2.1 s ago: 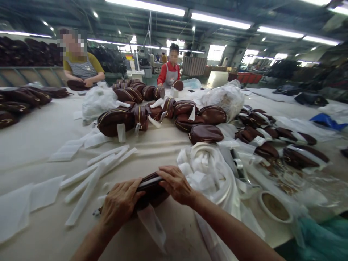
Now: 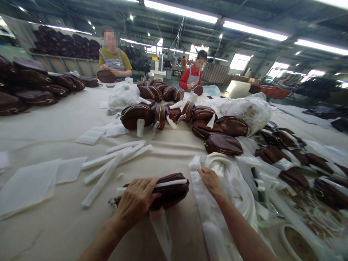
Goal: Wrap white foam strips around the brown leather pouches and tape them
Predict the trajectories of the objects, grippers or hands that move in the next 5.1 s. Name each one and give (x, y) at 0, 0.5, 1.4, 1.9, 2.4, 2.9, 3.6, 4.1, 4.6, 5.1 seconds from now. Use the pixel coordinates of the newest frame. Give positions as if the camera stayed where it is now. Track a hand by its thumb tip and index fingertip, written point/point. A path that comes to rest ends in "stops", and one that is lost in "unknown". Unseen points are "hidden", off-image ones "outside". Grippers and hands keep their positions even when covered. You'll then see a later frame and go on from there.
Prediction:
brown leather pouch: (157, 194) (158, 194) (157, 199) (158, 228) (157, 211) (155, 201) (152, 203) stops
narrow folded white foam strip: (159, 186) (158, 185) (161, 189) (157, 181) hidden hidden hidden hidden (149, 176) (149, 176)
long white foam strip: (203, 207) (158, 163) (153, 182) (136, 170) (147, 171) (153, 167) (152, 167) (150, 160) (153, 182) (151, 254)
left hand: (159, 190)/(159, 180) (157, 193)/(154, 178) (159, 200)/(162, 184) (140, 205)/(144, 186) (152, 186)/(152, 181) (157, 182)/(156, 178) (157, 182)/(155, 180) (155, 167)/(156, 169) (154, 192)/(158, 197) (152, 180)/(154, 165)
right hand: (199, 170)/(200, 177) (162, 168)/(153, 171) (157, 179)/(157, 184) unknown

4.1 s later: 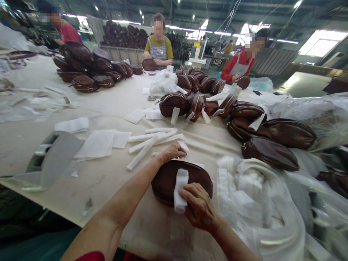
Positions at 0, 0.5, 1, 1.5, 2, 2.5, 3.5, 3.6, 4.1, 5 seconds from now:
narrow folded white foam strip: hidden (189, 161) (189, 161) (189, 161) (190, 165) (183, 156) (183, 164) (185, 164) (189, 164) (194, 165)
long white foam strip: (183, 147) (185, 168) (179, 227) (191, 148) (185, 154) (184, 152) (187, 148) (187, 148) (188, 146) (183, 174)
left hand: (187, 156)/(186, 157) (186, 177)/(188, 182) (182, 166)/(185, 153) (190, 151)/(185, 155) (187, 159)/(181, 164) (183, 159)/(183, 150) (184, 167)/(182, 166) (184, 168)/(182, 168) (184, 167)/(181, 170) (175, 163)/(179, 162)
right hand: (185, 205)/(178, 196) (185, 203)/(179, 197) (184, 204)/(178, 195) (185, 204)/(179, 195) (188, 205)/(180, 195) (188, 163)/(187, 165) (187, 167)/(189, 169) (187, 162)/(192, 165) (185, 144)/(187, 148) (190, 207)/(178, 193)

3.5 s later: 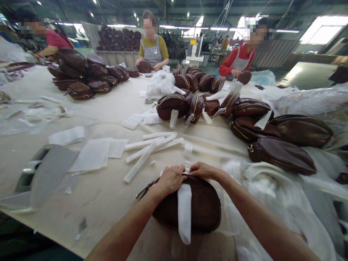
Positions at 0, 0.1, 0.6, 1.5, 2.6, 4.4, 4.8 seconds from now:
narrow folded white foam strip: (185, 174) (187, 173) (190, 172) (194, 172) stops
long white foam strip: (188, 154) (188, 154) (189, 153) (185, 186) (184, 193) hidden hidden
left hand: (186, 177)/(184, 176) (186, 178)/(184, 178) (186, 177)/(183, 179) (176, 172)/(180, 170) (167, 223)/(182, 218) unknown
right hand: (190, 176)/(191, 178) (189, 171)/(194, 174) (185, 151)/(189, 155) (194, 231)/(179, 213) (191, 230)/(180, 222) unknown

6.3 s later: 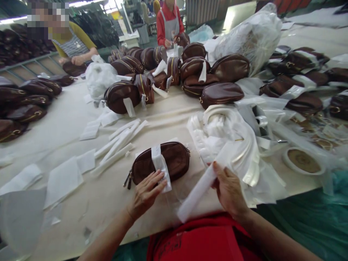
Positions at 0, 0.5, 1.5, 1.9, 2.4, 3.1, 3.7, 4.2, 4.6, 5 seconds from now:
long white foam strip: (158, 157) (157, 156) (156, 159) (157, 159) (158, 161) (159, 164) (163, 183) (163, 183) (155, 170) (156, 165)
wide white foam strip: (207, 181) (181, 176) (170, 177) (172, 175) (174, 180) stops
left hand: (159, 186)/(166, 183) (156, 186)/(165, 181) (158, 190)/(164, 185) (165, 183)/(164, 179) (164, 183)/(166, 179) (165, 183)/(165, 179) (163, 183)/(167, 179) (162, 184)/(166, 179) (161, 186)/(166, 180) (160, 192)/(163, 189)
right hand: (217, 164)/(209, 168) (172, 181)/(175, 182) (172, 188)/(166, 188) (173, 187)/(168, 189) (188, 194)/(179, 196) (189, 199)/(183, 201) (172, 217)/(172, 221) (171, 230)/(178, 233) (157, 190)/(159, 195) (154, 160)/(157, 167)

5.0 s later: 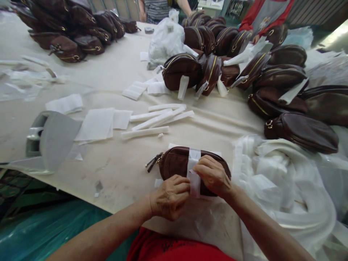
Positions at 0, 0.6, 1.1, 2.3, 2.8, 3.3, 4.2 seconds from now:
long white foam strip: (194, 171) (194, 163) (195, 167) hidden hidden (195, 167) (194, 168)
piece of clear tape: hidden hidden hidden outside outside (262, 216) (194, 157)
left hand: (185, 203)/(189, 201) (194, 194)/(201, 185) (194, 192)/(200, 183) unknown
right hand: (198, 168)/(195, 176) (195, 166)/(194, 171) (208, 161)/(209, 159) outside outside (272, 230)/(268, 233) (193, 162)/(197, 153)

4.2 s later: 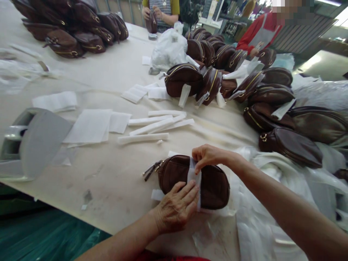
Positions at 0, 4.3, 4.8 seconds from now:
right hand: (194, 172)/(197, 163) outside unknown

